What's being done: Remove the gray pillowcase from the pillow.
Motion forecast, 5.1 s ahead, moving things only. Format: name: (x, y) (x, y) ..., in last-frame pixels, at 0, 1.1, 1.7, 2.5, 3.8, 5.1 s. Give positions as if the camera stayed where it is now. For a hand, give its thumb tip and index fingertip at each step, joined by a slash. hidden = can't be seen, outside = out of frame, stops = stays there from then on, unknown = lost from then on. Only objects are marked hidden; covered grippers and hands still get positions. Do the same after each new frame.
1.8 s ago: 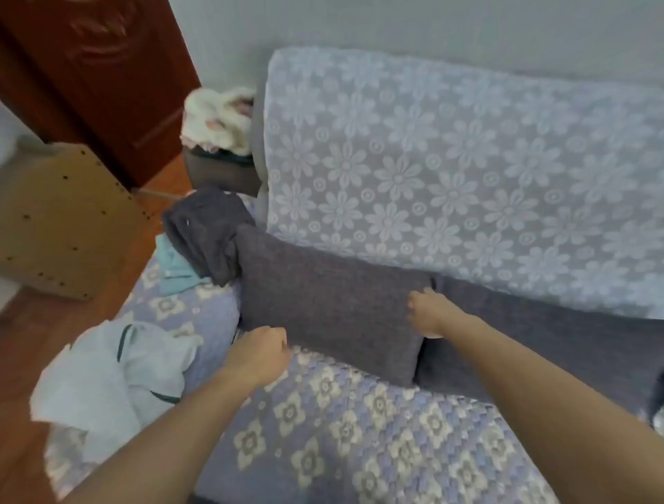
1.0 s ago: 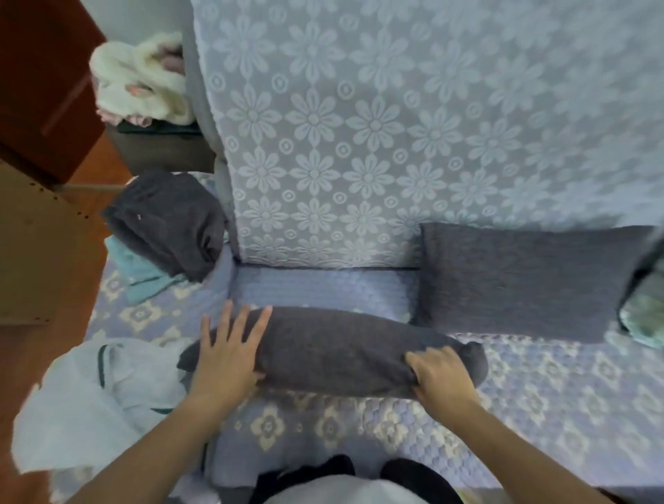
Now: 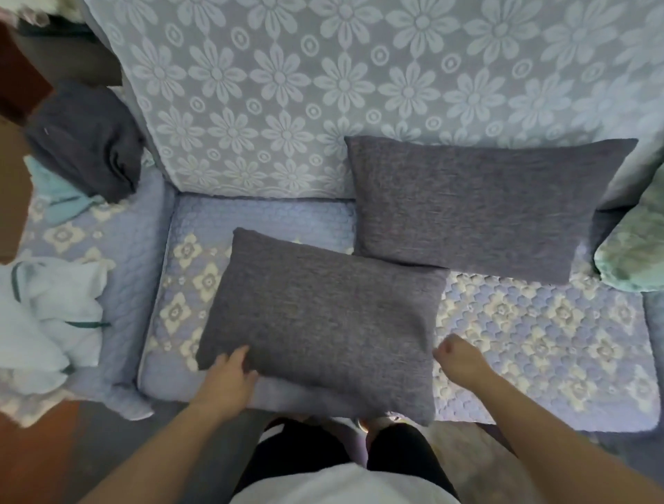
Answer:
gray pillowcase: (327, 322) (270, 314) (159, 391) (28, 446) (210, 353) (323, 336)
left hand: (252, 368)/(242, 344) (168, 347)/(168, 330) (339, 349)/(327, 335) (167, 331)/(171, 363) (277, 346)/(271, 367) (163, 327)/(163, 354)
right hand: (434, 348)/(442, 356) (397, 333)/(404, 306) (337, 353)/(336, 352) (188, 326)/(202, 337) (319, 384)/(309, 372) (437, 403)/(434, 368)

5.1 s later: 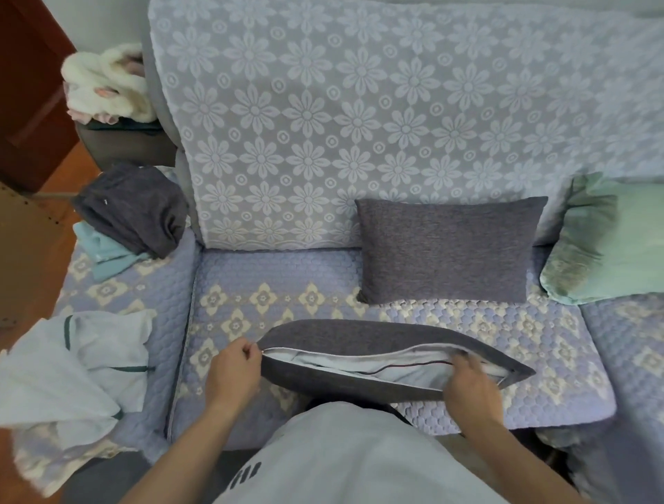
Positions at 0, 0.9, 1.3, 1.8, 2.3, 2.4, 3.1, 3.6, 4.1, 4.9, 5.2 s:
gray pillowcase: (373, 338) (364, 321) (367, 338) (375, 360) (436, 295) (442, 292) (448, 370) (407, 381) (390, 377) (350, 360) (351, 359)
white pillow with red piping: (379, 367) (492, 343) (514, 351) (519, 373) (603, 357) (645, 359) (490, 330) (432, 333) (369, 337) (249, 319) (244, 310)
left hand: (249, 344)/(252, 364) (438, 362)/(452, 318) (472, 359)/(466, 324) (464, 361)/(461, 356) (461, 374)/(464, 377) (477, 371)/(482, 379) (449, 318)/(425, 275) (407, 336)/(408, 297) (363, 313)/(357, 314) (300, 341)/(292, 285) (276, 358)/(283, 317)
right hand: (461, 378)/(453, 356) (508, 361)/(492, 318) (504, 352)/(478, 320) (469, 333)/(463, 320) (489, 301)/(488, 298) (505, 301)/(506, 300) (481, 329)/(478, 330) (416, 339)/(403, 340) (406, 315)/(397, 315) (386, 361)/(378, 347) (380, 359)/(381, 353)

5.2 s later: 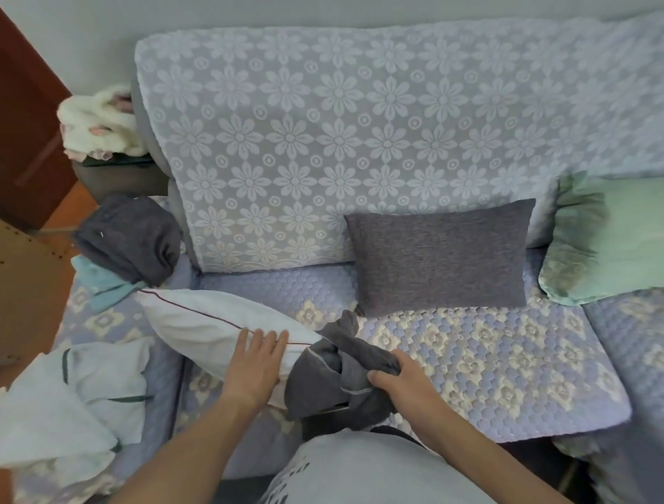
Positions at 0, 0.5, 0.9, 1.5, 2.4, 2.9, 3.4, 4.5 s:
gray pillowcase: (340, 376) (345, 388) (352, 394) (344, 399) (462, 360) (502, 317) (404, 274) outside
white pillow with red piping: (228, 333) (204, 362) (202, 399) (194, 405) (273, 344) (303, 327) stops
left hand: (270, 379)/(276, 337) (275, 377)/(277, 382) (275, 402)/(279, 403) (270, 413)/(280, 401) (264, 327)/(255, 343) (401, 372)/(403, 299) (326, 394)/(334, 284) (631, 334)/(613, 320)
right hand: (370, 374)/(371, 368) (389, 363)/(400, 360) (410, 355)/(404, 366) (402, 385)/(398, 373) (534, 320)/(530, 322) (533, 198)/(541, 199) outside outside

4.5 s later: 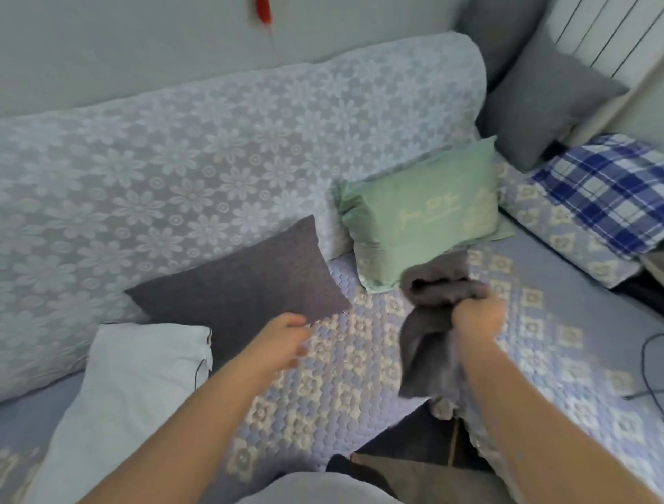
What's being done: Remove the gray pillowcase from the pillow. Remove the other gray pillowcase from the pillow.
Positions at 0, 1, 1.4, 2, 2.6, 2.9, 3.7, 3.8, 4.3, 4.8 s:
gray pillowcase: (436, 322) hidden hidden hidden (420, 303) stops
white pillow with red piping: (119, 410) (125, 443) (70, 421) (58, 440) stops
gray pillowcase: (249, 291) (249, 291) (249, 291) (248, 295) (315, 347) (272, 319) (189, 282) (182, 312) (208, 375) (203, 315)
left hand: (310, 333)/(308, 322) outside outside (79, 483)/(91, 479) (233, 403)/(222, 397) (221, 314)/(230, 304) (95, 258)/(92, 251) (151, 261)/(146, 259) (168, 371)/(159, 327) (81, 398)/(102, 407)
right hand: (461, 302)/(458, 287) (147, 350)/(179, 318) (155, 391)/(174, 386) (227, 298)/(228, 283) (342, 382)/(324, 369) (284, 350)/(281, 287) (274, 252)/(269, 253) (268, 245)/(268, 234) (218, 243)/(216, 277) (222, 216)/(221, 235)

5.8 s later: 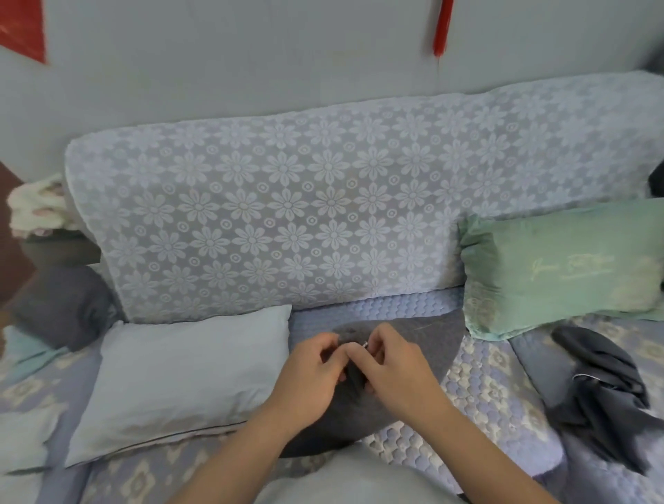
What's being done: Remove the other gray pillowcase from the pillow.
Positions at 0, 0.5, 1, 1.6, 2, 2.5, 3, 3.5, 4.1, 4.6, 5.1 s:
gray pillowcase: (363, 390) (360, 404) (351, 406) (347, 405) (335, 405) (350, 385) (342, 388) (334, 399) (342, 411) (328, 406) (360, 425)
white pillow with red piping: hidden hidden hidden hidden hidden (263, 397) hidden hidden (346, 388) (332, 388) (323, 416)
left hand: (348, 344)/(343, 366) (349, 382)/(330, 391) (345, 373)/(324, 388) (327, 387)/(290, 392) (265, 407)/(243, 412) (335, 411)/(342, 371) (332, 411)/(331, 418) (324, 415)/(319, 426) (315, 406)/(311, 415) (291, 407)/(292, 415) (254, 418)/(274, 392)
right hand: (347, 343)/(368, 356) (357, 375)/(360, 388) (351, 355)/(359, 371) (360, 342)/(368, 356) (372, 341)/(379, 353) (358, 366)/(359, 376) (348, 381)/(354, 389) (346, 387)/(347, 394) (422, 349)/(420, 357) (444, 333)/(445, 336) (417, 372)/(426, 367)

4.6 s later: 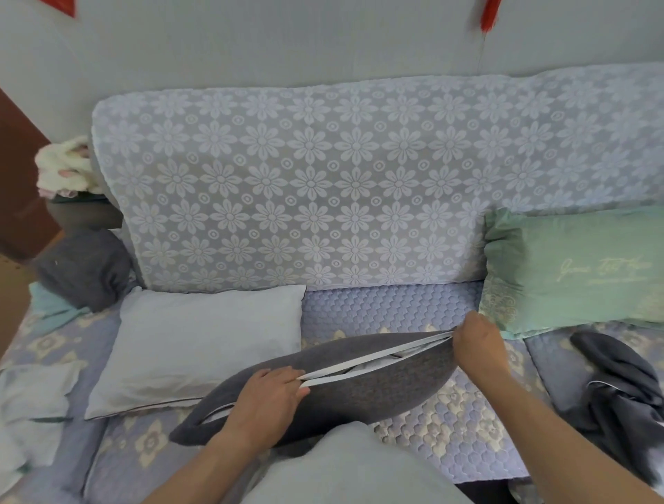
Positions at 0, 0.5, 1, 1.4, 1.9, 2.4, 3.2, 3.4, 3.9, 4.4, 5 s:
gray pillowcase: (342, 390) (372, 411) (383, 411) (352, 391) (331, 391) (324, 331) (352, 330) (361, 327) (385, 390) (391, 389) (378, 387)
white pillow with red piping: (348, 372) (336, 398) (332, 396) (337, 370) (333, 364) (318, 377) (328, 382) (327, 379) (333, 366) (315, 357) (280, 380)
left hand: (307, 386)/(305, 394) (268, 393)/(289, 370) (275, 391)/(285, 369) (332, 386)/(339, 360) (326, 361)/(333, 350) (281, 386)/(297, 381) (299, 374)/(316, 359) (288, 373)/(303, 355) (306, 353)/(318, 332) (262, 347)/(260, 348) (359, 375)/(335, 374)
right hand: (466, 328)/(467, 331) (434, 364)/(443, 360) (437, 360)/(436, 366) (375, 336)/(369, 340) (342, 343)/(346, 330) (399, 336)/(397, 325) (417, 345)/(409, 338) (425, 344)/(418, 330) (421, 325)/(428, 332) (424, 328)/(441, 326) (398, 335)/(401, 331)

